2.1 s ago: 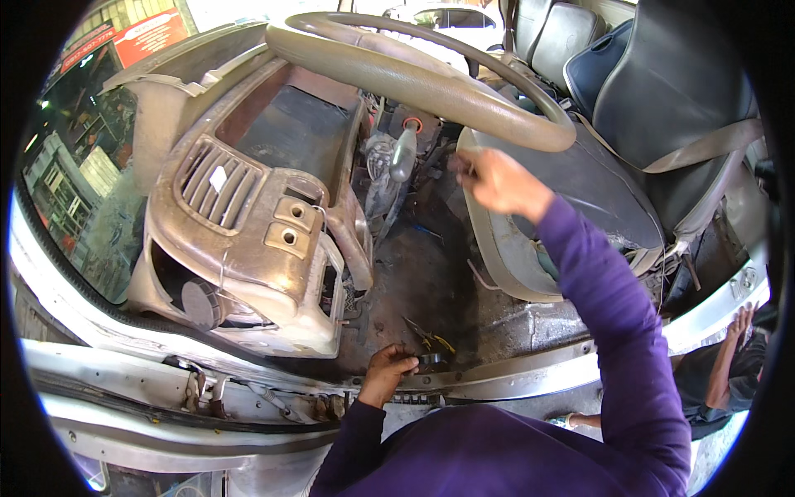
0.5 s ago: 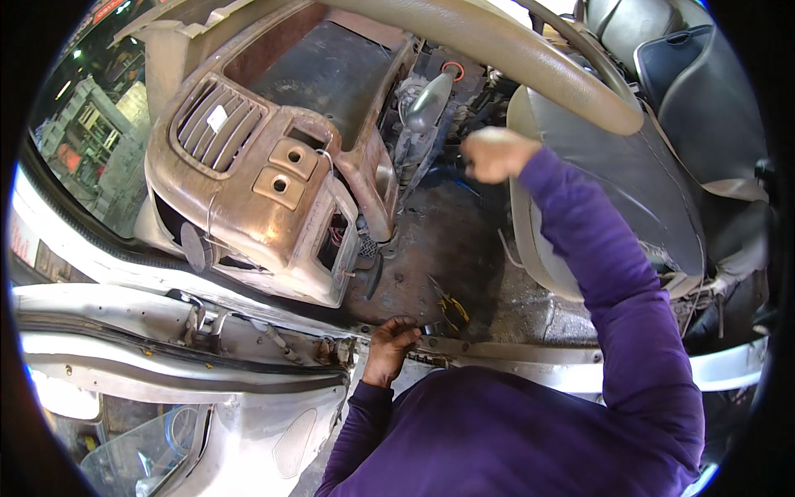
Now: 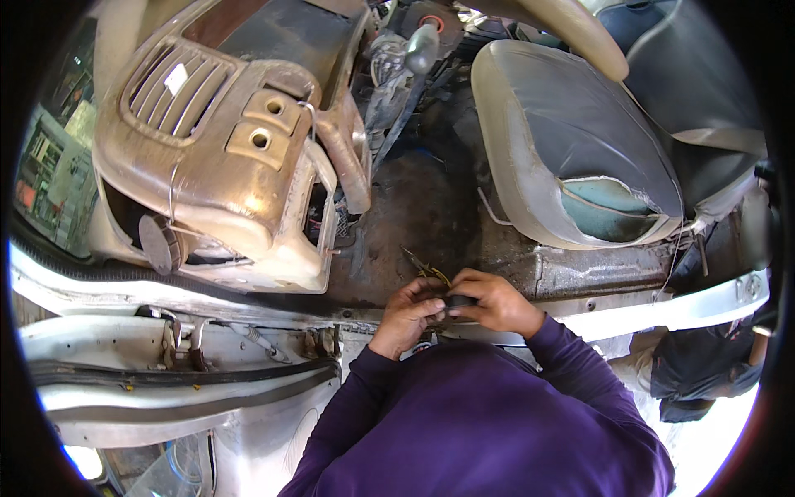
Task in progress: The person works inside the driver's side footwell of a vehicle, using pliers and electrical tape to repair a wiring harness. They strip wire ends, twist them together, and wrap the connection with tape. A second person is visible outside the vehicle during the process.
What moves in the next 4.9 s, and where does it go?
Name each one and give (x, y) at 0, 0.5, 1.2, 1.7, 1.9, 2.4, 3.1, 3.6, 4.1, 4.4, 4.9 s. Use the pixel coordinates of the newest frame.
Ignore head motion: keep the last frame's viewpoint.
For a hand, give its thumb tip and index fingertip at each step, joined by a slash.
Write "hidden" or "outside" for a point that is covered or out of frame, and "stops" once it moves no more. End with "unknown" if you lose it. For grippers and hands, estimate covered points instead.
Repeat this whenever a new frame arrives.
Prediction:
black electrical tape roll: (460, 302) (542, 301) (542, 281) (530, 281) (529, 280) (519, 278) (510, 279) (502, 286) (537, 284) (554, 283) (590, 278)
small stick wound with black tape: hidden hidden (453, 287) (460, 284) (457, 280) (464, 277) (469, 279) (473, 287) (467, 292) (464, 295) (452, 272)
left hand: (440, 302)/(440, 284) (447, 295)/(452, 280) (447, 286)/(450, 279) (454, 282)/(458, 274) (455, 282)/(457, 272) (459, 278)/(463, 269) (468, 282)/(469, 274) (467, 288)/(470, 278) (470, 297)/(468, 289) (457, 298)/(457, 287) (444, 274)/(445, 263)
right hand: (454, 317)/(452, 296) (529, 313)/(536, 304) (533, 284)/(536, 271) (520, 283)/(522, 269) (517, 283)/(520, 269) (509, 282)/(512, 267) (501, 286)/(504, 270) (495, 294)/(497, 277) (485, 312)/(482, 289) (553, 285)/(551, 279) (595, 267)/(583, 263)

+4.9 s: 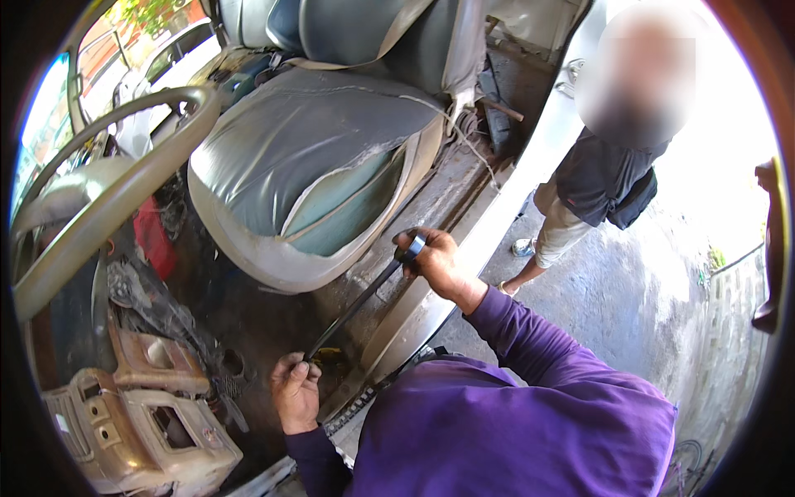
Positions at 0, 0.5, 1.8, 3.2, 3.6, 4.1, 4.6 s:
black electrical tape roll: (411, 248) (389, 260) (355, 288) (340, 309) (344, 313) (343, 320) (339, 330)
small stick wound with black tape: (306, 359) (309, 354) (304, 352) (307, 356) (311, 356) (317, 353) (321, 352)
left hand: (302, 367)/(295, 358) (303, 360)/(299, 352) (307, 357)/(301, 348) (308, 359)/(300, 349) (310, 359)/(305, 349) (316, 356)/(310, 346) (318, 357)/(315, 347)
right hand: (403, 239)/(395, 244) (376, 249)/(373, 255) (339, 277)/(337, 276) (322, 301)/(328, 302) (324, 310)/(329, 306) (322, 316)/(325, 315) (323, 328)/(324, 326)

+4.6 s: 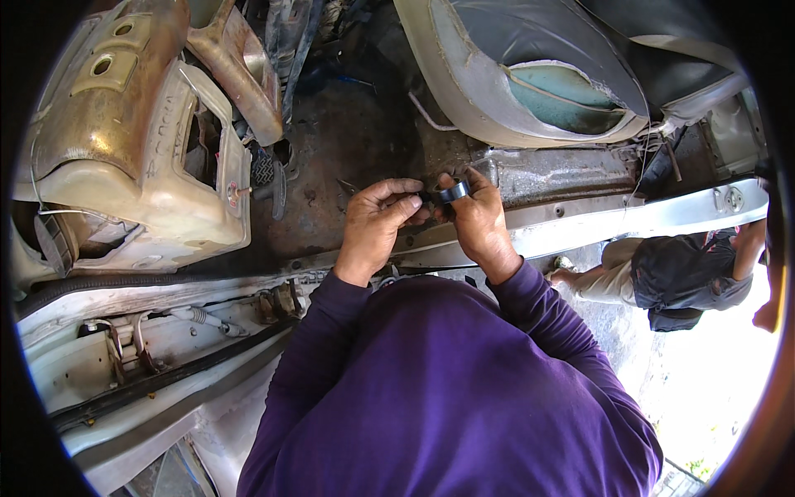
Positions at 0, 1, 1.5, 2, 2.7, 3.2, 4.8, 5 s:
black electrical tape roll: (452, 191) (609, 187) (592, 181) (572, 177) (555, 176) (545, 174) (506, 177) (494, 182)
small stick wound with black tape: (421, 196) (333, 215) (363, 208) (367, 204) (375, 199) (380, 198) (382, 199) (398, 202)
left hand: (415, 199)/(417, 187) (327, 214)/(323, 204) (357, 211)/(358, 200) (363, 207)/(364, 195) (371, 203)/(373, 191) (377, 203)/(379, 191) (387, 203)/(386, 192) (394, 205)/(393, 192)
right hand: (442, 177)/(438, 176) (594, 178)/(597, 173) (596, 171)/(580, 167) (572, 167)/(561, 161) (554, 166)/(542, 161) (541, 158)/(529, 161) (507, 179)/(491, 164) (491, 171)/(482, 168)

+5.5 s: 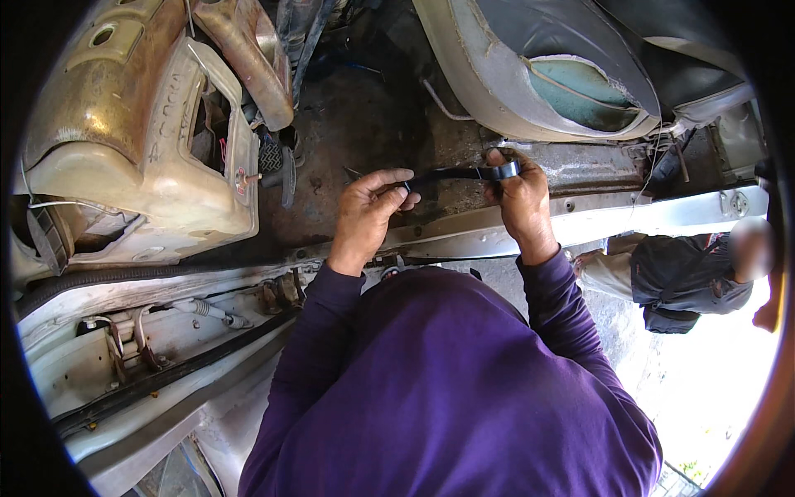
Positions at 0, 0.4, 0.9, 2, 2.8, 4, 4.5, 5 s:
black electrical tape roll: (501, 170) (491, 170) (482, 169) (457, 173) (492, 186) (604, 167) (590, 172) (580, 173)
small stick wound with black tape: (407, 186) (409, 182) (417, 181) (432, 182) (399, 216) (371, 186) (379, 193) (388, 194)
left hand: (409, 191)/(408, 179) (411, 186)/(409, 173) (416, 185)/(416, 172) (423, 182)/(421, 171) (394, 217)/(392, 210) (373, 190)/(370, 177) (379, 195)/(377, 182) (388, 199)/(385, 188)
right hand: (490, 153)/(484, 163) (478, 152)/(475, 164) (466, 151)/(467, 168) (445, 172)/(440, 163) (489, 187)/(493, 169) (606, 153)/(591, 148) (593, 156)/(577, 152) (583, 158)/(567, 152)

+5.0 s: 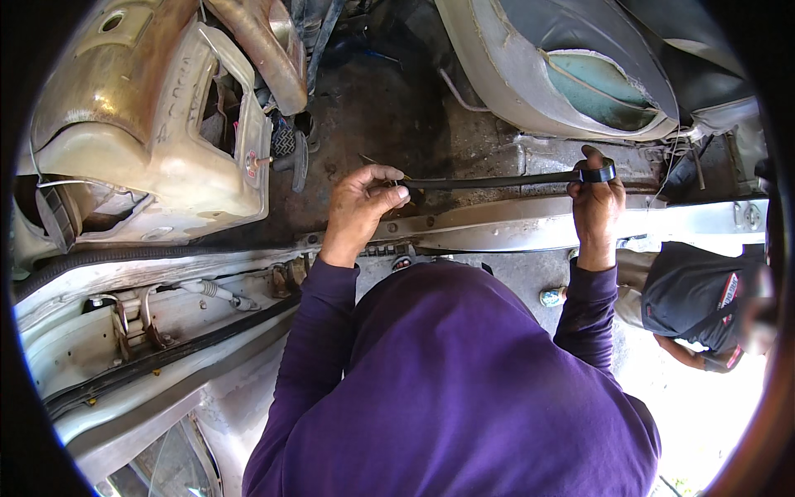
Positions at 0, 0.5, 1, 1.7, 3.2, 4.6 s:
black electrical tape roll: (596, 171) (587, 168) (571, 163) (548, 163) (497, 163) (423, 163)
small stick wound with black tape: (401, 183) (398, 183) (407, 176) (408, 172) (419, 173) (402, 174)
left hand: (400, 187)/(399, 176) (399, 186)/(398, 174) (406, 182)/(404, 169) (406, 179)/(406, 163) (420, 180)/(421, 162) (382, 170)/(400, 158)
right hand: (599, 156)/(583, 149) (588, 152)/(575, 147) (571, 150)/(561, 143) (548, 140)/(539, 141) (490, 141)/(483, 140) (414, 150)/(411, 147)

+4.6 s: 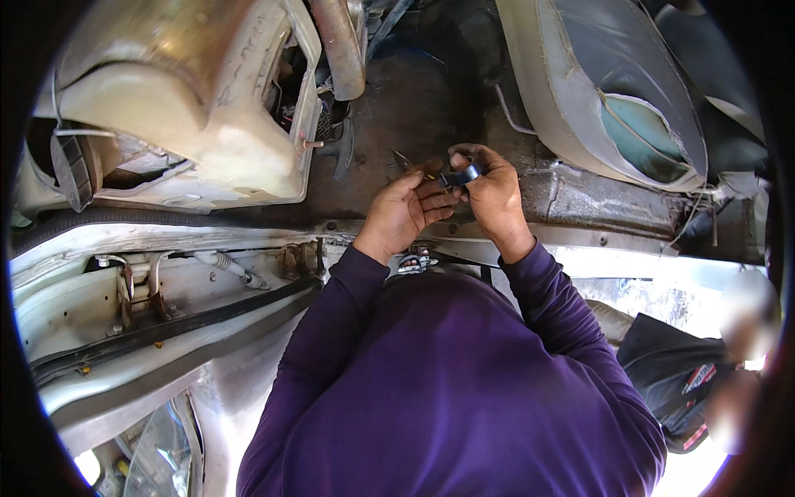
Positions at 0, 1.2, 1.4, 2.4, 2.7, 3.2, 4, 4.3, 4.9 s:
black electrical tape roll: (463, 174) (438, 168) stops
small stick wound with black tape: (439, 179) (418, 176) (422, 178) (357, 162) (339, 159) hidden hidden hidden hidden
left hand: (420, 172)/(438, 163) (416, 177)/(412, 170) (416, 179)/(416, 174) (357, 173)/(356, 167) (322, 162)/(331, 158) (289, 131)/(296, 128) (278, 137)/(280, 134) (288, 129)/(288, 122) (293, 121)/(287, 116)
right hand: (456, 158)/(452, 154) (428, 167)/(422, 157) (432, 176)/(421, 162) (420, 176)/(424, 159) (341, 166)/(341, 160) (313, 121)/(314, 124) (300, 119)/(306, 119) (310, 117)/(300, 118) (322, 110)/(303, 114)

